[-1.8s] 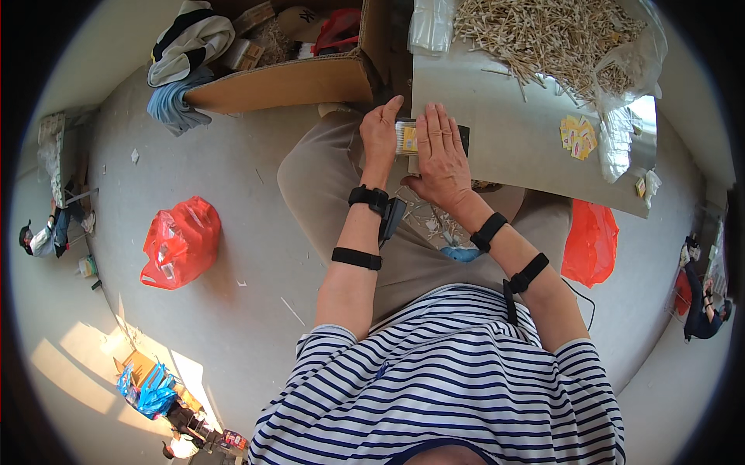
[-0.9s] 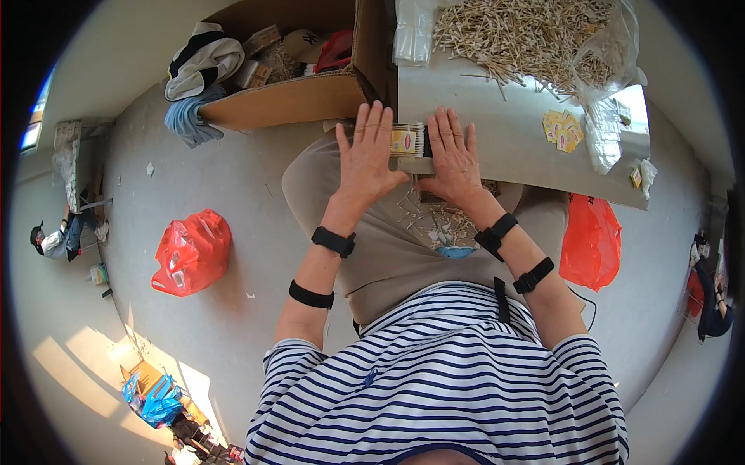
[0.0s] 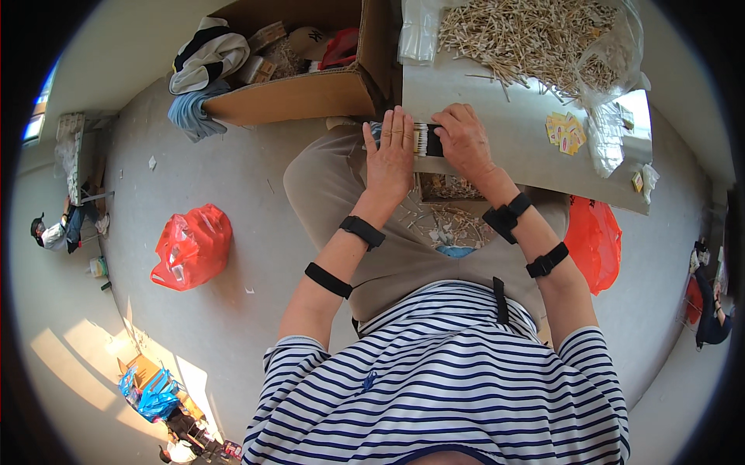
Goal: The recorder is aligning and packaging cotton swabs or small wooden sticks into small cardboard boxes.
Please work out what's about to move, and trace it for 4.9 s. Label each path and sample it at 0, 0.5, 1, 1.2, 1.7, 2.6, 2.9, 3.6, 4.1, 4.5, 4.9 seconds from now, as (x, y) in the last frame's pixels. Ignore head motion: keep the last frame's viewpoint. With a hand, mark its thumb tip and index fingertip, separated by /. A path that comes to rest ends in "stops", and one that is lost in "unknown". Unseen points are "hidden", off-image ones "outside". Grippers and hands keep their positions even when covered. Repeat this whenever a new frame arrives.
small clear plastic bag: (375, 133) (375, 133) (375, 133) (375, 133) (375, 133) (383, 137) (389, 139) (391, 141) (384, 143) stops
right hand: (437, 134)/(435, 120) (433, 129)/(428, 124) (433, 124)/(431, 124) (431, 125)/(427, 125) (431, 186)/(439, 122) (421, 183)/(434, 120) (421, 185)/(433, 121) (415, 184)/(434, 122) (413, 179)/(421, 121) stops

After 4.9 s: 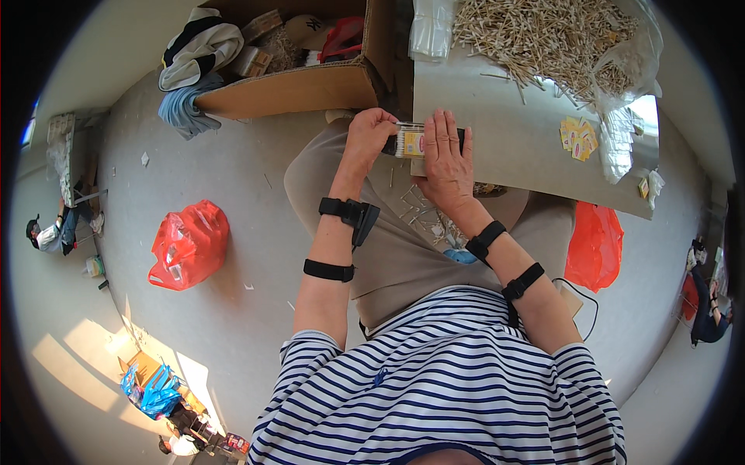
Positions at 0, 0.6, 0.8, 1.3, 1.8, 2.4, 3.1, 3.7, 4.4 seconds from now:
row of cotton swabs: (411, 139) (409, 140) (409, 140) (423, 139) (425, 140) (428, 140) (408, 139) stops
left hand: (395, 127)/(396, 125) (395, 126)/(395, 121) (381, 130)/(373, 122) (405, 165)/(413, 120) (406, 160)/(412, 119) (413, 161)/(415, 117) (391, 108)/(390, 123) (388, 108)/(383, 122) (471, 174)/(473, 153)
right hand: (417, 178)/(429, 119) (416, 177)/(428, 119) (416, 174)/(426, 122) (432, 170)/(435, 118) (433, 178)/(441, 121) (431, 179)/(439, 124) (415, 181)/(427, 118) (415, 179)/(428, 117) (502, 92)/(506, 81)

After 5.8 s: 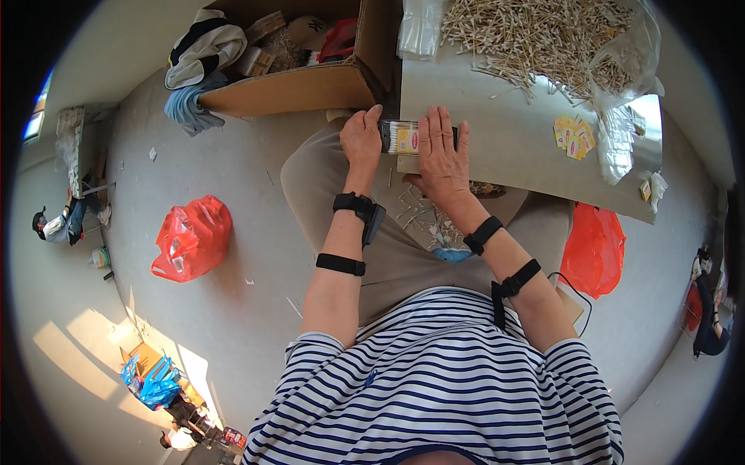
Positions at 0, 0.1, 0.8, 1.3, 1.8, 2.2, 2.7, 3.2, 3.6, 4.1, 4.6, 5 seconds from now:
yellow paper label: (407, 138) (416, 140) (492, 139) (491, 139) (490, 137) (559, 127) hidden hidden hidden hidden hidden hidden
row of cotton swabs: (404, 137) (413, 138) (487, 135) (490, 134) (486, 130) (493, 137) (495, 130) (493, 128) (491, 127) (494, 121) stops
left hand: (376, 106)/(372, 120) (375, 105)/(371, 119) (367, 112)/(359, 110) (427, 153)/(430, 152) (473, 162)/(477, 161) (481, 155)/(484, 154) (470, 168)/(478, 152) (477, 186)/(484, 153) (478, 191)/(484, 153) (476, 184)/(481, 153) (474, 188)/(484, 151) (474, 189)/(486, 150)
right hand: (410, 181)/(423, 118) (418, 181)/(431, 120) (479, 186)/(508, 116) (483, 165)/(505, 118) (491, 140)/(497, 128) (556, 128)/(559, 128) (501, 145)/(501, 141) (497, 148)/(492, 145) (498, 136)/(496, 133) (497, 136)/(495, 134) (496, 139)/(495, 134) (493, 142)/(489, 139)

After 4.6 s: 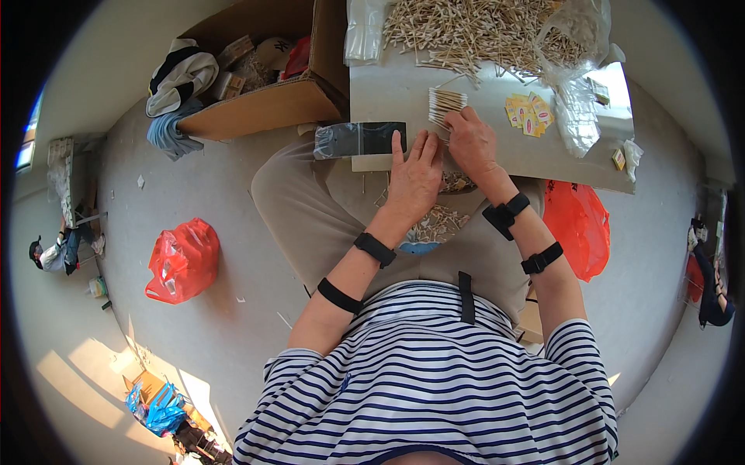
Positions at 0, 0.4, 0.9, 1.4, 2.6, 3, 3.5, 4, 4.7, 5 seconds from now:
row of cotton swabs: (443, 112) (445, 110) (442, 112) (441, 114) (441, 114) (440, 117) (442, 121) (437, 125) (438, 128) (441, 135)
right hand: (452, 130)/(450, 125) (448, 133)/(443, 130) (447, 130)/(446, 128) (453, 127)/(445, 124) (452, 121)/(452, 119) (451, 130)/(446, 127) (452, 119)/(452, 116) (445, 128)/(444, 124) (440, 184)/(449, 123) (438, 184)/(450, 123)

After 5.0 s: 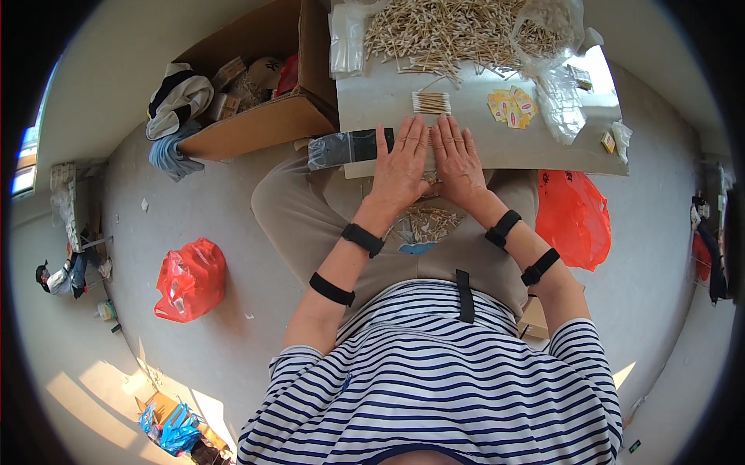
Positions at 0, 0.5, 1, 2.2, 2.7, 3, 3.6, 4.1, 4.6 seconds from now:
left hand: (425, 186)/(425, 127) (425, 184)/(427, 125) (419, 179)/(423, 128) (409, 187)/(396, 124) (415, 182)/(408, 125) (415, 171)/(418, 127) stops

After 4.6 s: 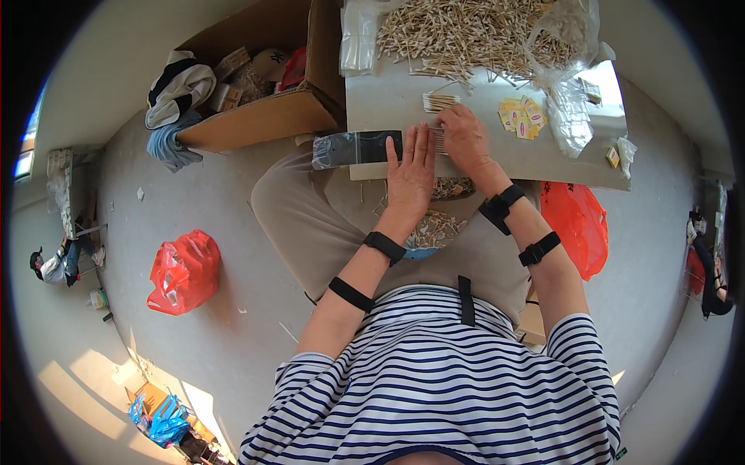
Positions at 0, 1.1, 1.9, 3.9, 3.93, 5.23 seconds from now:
row of cotton swabs: (438, 138) (438, 140) (433, 139) (439, 138) (439, 139) (419, 139)
left hand: (421, 171)/(429, 131) (420, 172)/(428, 130) (424, 170)/(429, 129) (421, 168)/(427, 126) (421, 168)/(427, 126) (408, 172)/(408, 123)
right hand: (444, 123)/(440, 120) (448, 110)/(444, 104) (442, 189)/(438, 133) (450, 124)/(442, 117) (449, 125)/(440, 118) (421, 175)/(432, 120)

